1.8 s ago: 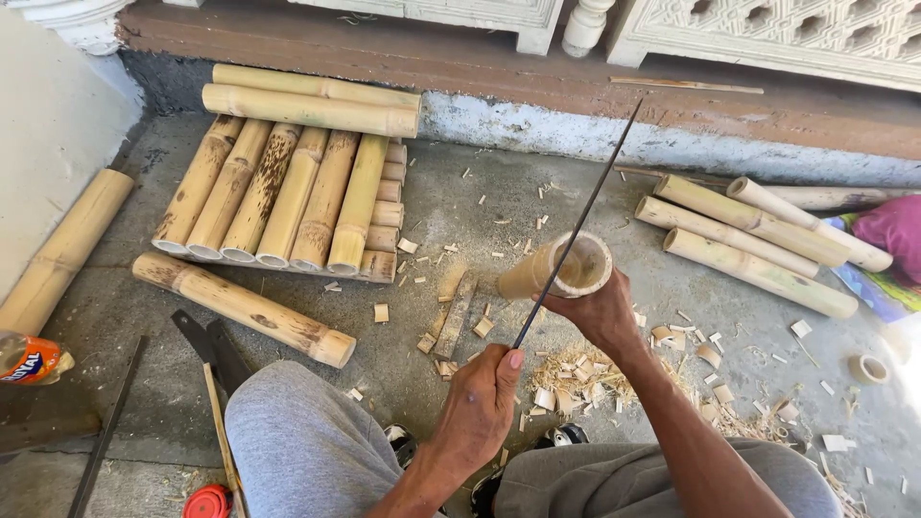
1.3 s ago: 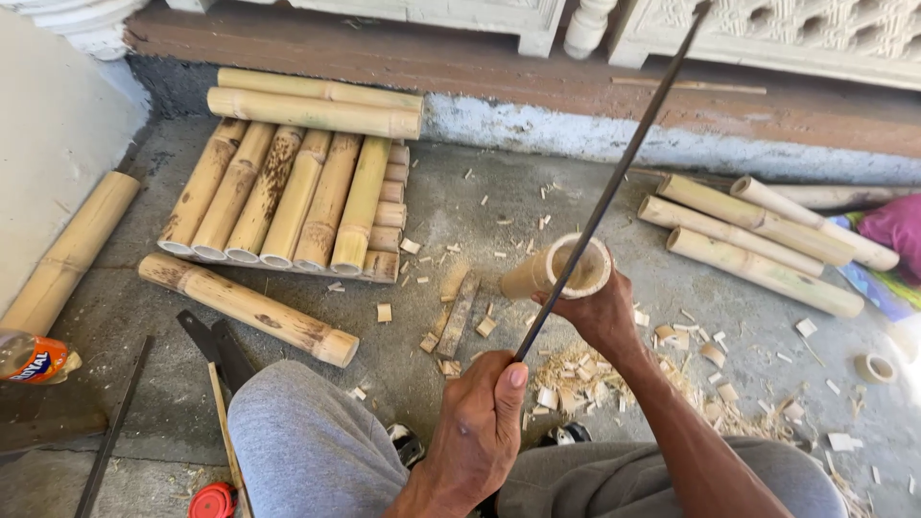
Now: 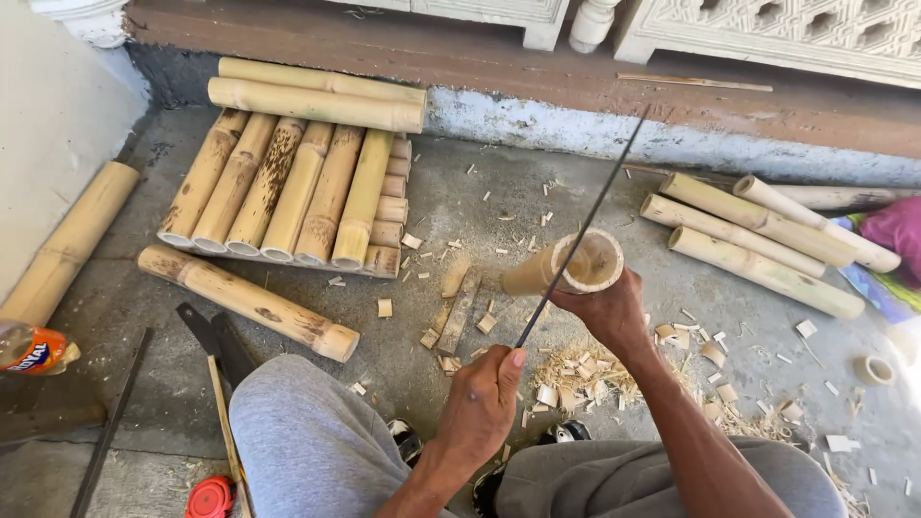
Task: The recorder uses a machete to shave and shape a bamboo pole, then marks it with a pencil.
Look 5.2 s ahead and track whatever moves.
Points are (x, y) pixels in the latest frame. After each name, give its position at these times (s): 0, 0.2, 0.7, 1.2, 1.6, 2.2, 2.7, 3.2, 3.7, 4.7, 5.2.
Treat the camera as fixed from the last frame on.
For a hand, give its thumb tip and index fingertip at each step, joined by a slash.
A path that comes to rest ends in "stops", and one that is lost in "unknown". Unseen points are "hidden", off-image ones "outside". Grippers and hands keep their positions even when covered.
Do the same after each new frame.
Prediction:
machete: (578, 240) (579, 242) (580, 236) (609, 209) (578, 237) (556, 272) (575, 255) (589, 226) (554, 280) (545, 272) (568, 280)
bamboo tube: (563, 268) (562, 269) (565, 266) (564, 264) (564, 271) (567, 269) (566, 271) (563, 272) (578, 271) (592, 264) (587, 262)
left hand: (518, 354)/(512, 371) (514, 359)/(523, 375) (517, 342)/(528, 375) (534, 350)/(534, 363) (522, 348)/(527, 378) (515, 337)/(533, 384) (529, 349)/(522, 374) (529, 354)/(527, 373) (513, 338)/(537, 379) (508, 354)/(538, 388) (521, 366)/(539, 402)
right hand: (546, 296)/(571, 251) (545, 297)/(569, 256) (549, 294)/(571, 255) (546, 293)/(569, 257) (548, 295)/(574, 253) (549, 298)/(572, 257) (547, 295)/(573, 252) (545, 300)/(573, 253) (563, 297)/(589, 254) (585, 291)/(609, 261) (581, 287)/(605, 259)

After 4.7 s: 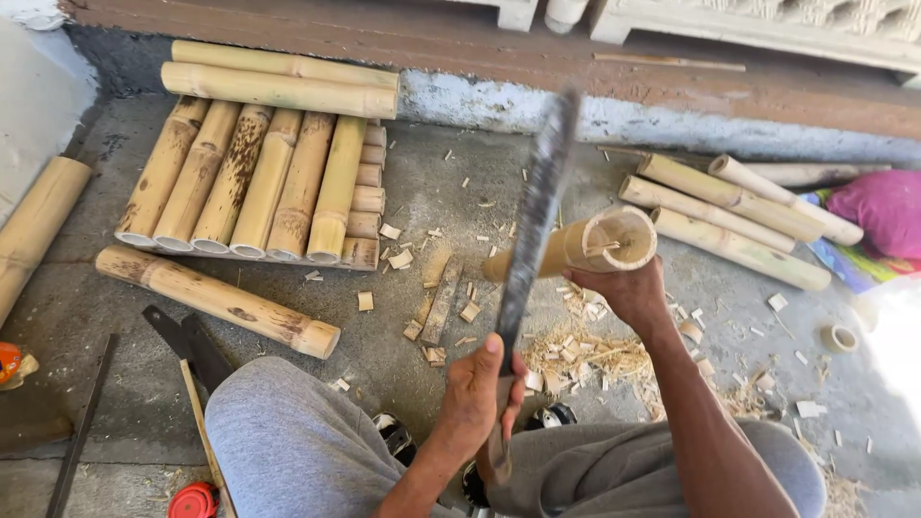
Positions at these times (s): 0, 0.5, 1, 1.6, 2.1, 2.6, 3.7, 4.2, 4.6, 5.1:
machete: (525, 259) (548, 266) (609, 207) (595, 212) (580, 225) (576, 229) (555, 251) (490, 274) (515, 272) (528, 294)
bamboo tube: (573, 249) (568, 247) (556, 251) (554, 252) (553, 254) (551, 255) (549, 256) (567, 257) stops
left hand: (489, 343)/(521, 376) (503, 355)/(522, 390) (531, 328)/(526, 342) (524, 329)/(522, 345) (527, 327)/(513, 352) (522, 331)/(509, 357) (536, 339)/(515, 362) (482, 336)/(507, 364) (494, 350)/(515, 384) (506, 369)/(514, 407)
right hand: (566, 277)/(590, 245) (562, 273)/(586, 244) (539, 280)/(565, 247) (534, 279)/(561, 246) (534, 280)/(558, 244) (531, 283)/(556, 246) (597, 261)/(611, 219) (546, 285)/(564, 247) (549, 281)/(569, 243) (549, 277)/(567, 244)

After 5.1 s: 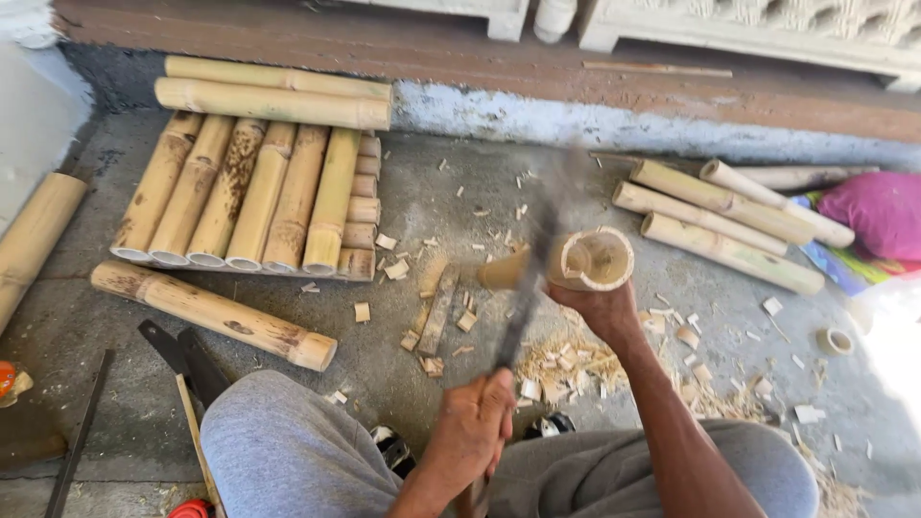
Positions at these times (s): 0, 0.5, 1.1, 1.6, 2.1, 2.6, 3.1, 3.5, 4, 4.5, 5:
machete: (524, 305) (536, 311) (533, 323) (463, 305) (573, 236) (612, 211) (600, 230) (582, 248) (574, 244) (554, 251) (532, 256)
left hand: (503, 380)/(511, 418) (505, 386)/(510, 426) (502, 379)/(516, 424) (467, 397)/(474, 387) (515, 354)/(516, 362) (536, 348)/(529, 347) (533, 348)/(528, 352) (524, 348)/(518, 369) (521, 345)/(511, 365) (534, 338)/(523, 364) (508, 329)/(521, 357)
right hand: (545, 287)/(562, 255) (545, 293)/(565, 260) (550, 287)/(569, 251) (577, 271)/(608, 231) (533, 286)/(574, 245) (529, 289)/(568, 246) (531, 291)/(571, 247) (531, 290)/(568, 249) (677, 69)/(683, 28) (613, 244)/(618, 209) (557, 274)/(592, 231)

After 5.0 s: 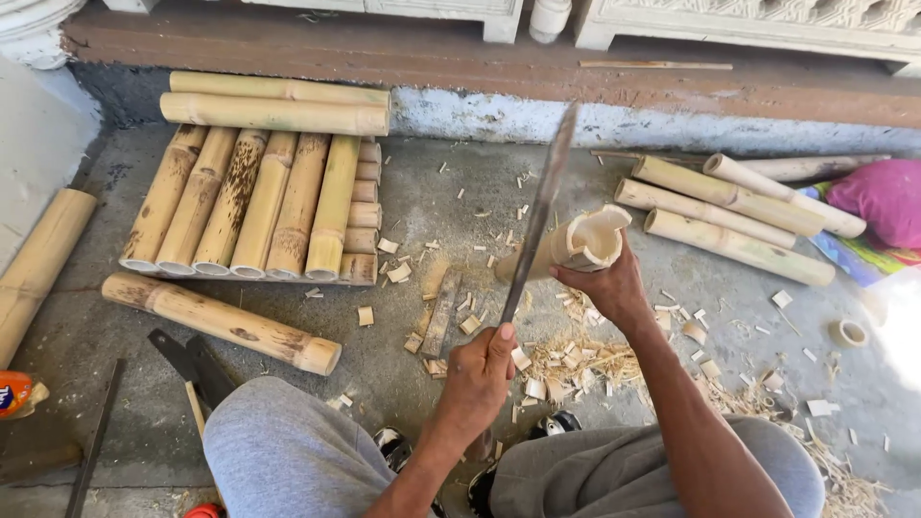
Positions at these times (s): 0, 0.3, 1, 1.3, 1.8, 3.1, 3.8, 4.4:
machete: (527, 256) (582, 229) (594, 234) (589, 223) (568, 247) (555, 284) (564, 289) (464, 316)
bamboo tube: (567, 250) (556, 256) (557, 261) (555, 263) (549, 269) (552, 278) (575, 272) (546, 357)
left hand: (503, 330)/(518, 358) (526, 338)/(530, 358) (531, 337)/(527, 354) (527, 340)/(523, 364) (526, 353)/(517, 382) (522, 361)/(507, 384) (552, 352)/(561, 388) (466, 354)/(485, 377)
right hand: (553, 273)/(588, 228) (543, 278)/(579, 234) (540, 284)/(578, 239) (535, 286)/(572, 240) (529, 293)/(564, 246) (521, 162)/(523, 118) (557, 300)/(573, 264) (533, 310)/(523, 331)

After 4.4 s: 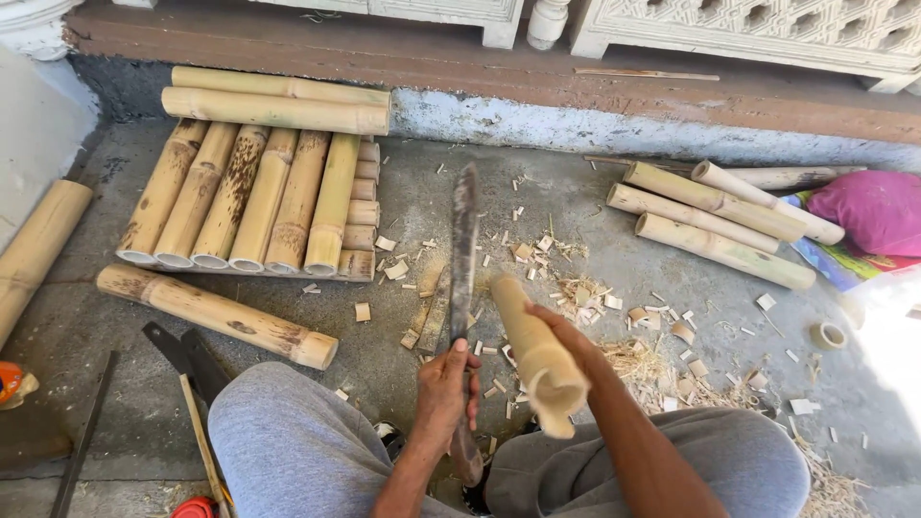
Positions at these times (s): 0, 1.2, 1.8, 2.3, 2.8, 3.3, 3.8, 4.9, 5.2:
machete: (459, 309) (524, 234) (549, 220) (534, 234) (579, 191) (550, 222) (554, 225) (544, 241) (570, 214)
bamboo tube: (538, 353) (554, 227) (540, 248) stops
left hand: (461, 346)/(479, 369) (498, 332)/(504, 347) (510, 318)/(505, 336) (501, 320)/(501, 348) (518, 319)/(513, 327) (508, 323)/(508, 342) (510, 320)/(499, 341) (506, 333)/(508, 345) (517, 326)/(512, 337)
right hand: (527, 307)/(516, 328) (535, 239)/(580, 195) (516, 271)/(550, 224) (516, 270)/(551, 225) (516, 274)/(551, 231) (517, 276)/(546, 234) (518, 276)/(548, 236) stops

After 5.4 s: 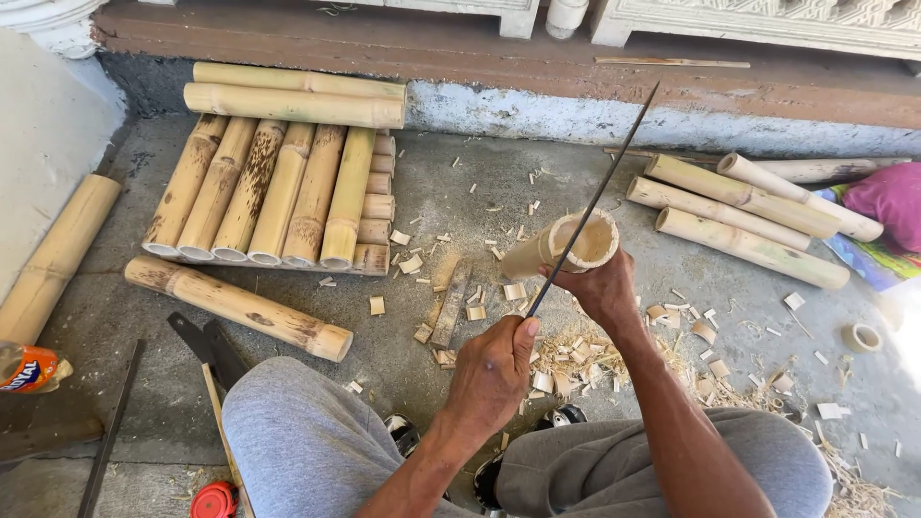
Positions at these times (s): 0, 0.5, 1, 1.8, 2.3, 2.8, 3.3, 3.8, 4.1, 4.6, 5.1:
machete: (584, 220) (578, 225) (572, 226) (562, 238) (521, 279) (557, 294) (560, 293) (601, 214) (607, 226) (589, 227) (585, 232)
bamboo tube: (561, 248) (559, 248) (555, 250) (555, 253) (590, 249) (587, 251) (593, 247) (576, 249) (571, 252) stops
left hand: (532, 323)/(525, 342) (536, 328)/(530, 355) (530, 327)/(522, 353) (526, 327)/(522, 346) (505, 330)/(535, 357) (530, 332)/(550, 372) (528, 339)/(550, 376) (541, 329)/(541, 344) (549, 324)/(539, 339) (544, 324)/(535, 355) (539, 326)/(528, 355)
right hand: (541, 272)/(568, 236) (538, 272)/(564, 236) (685, 131)/(706, 99) (647, 135)/(660, 104) (575, 270)/(599, 229) (569, 270)/(592, 235) (572, 265)/(591, 236) (551, 272)/(579, 241) (549, 272)/(573, 248) (542, 271)/(568, 243) (537, 274)/(565, 245)

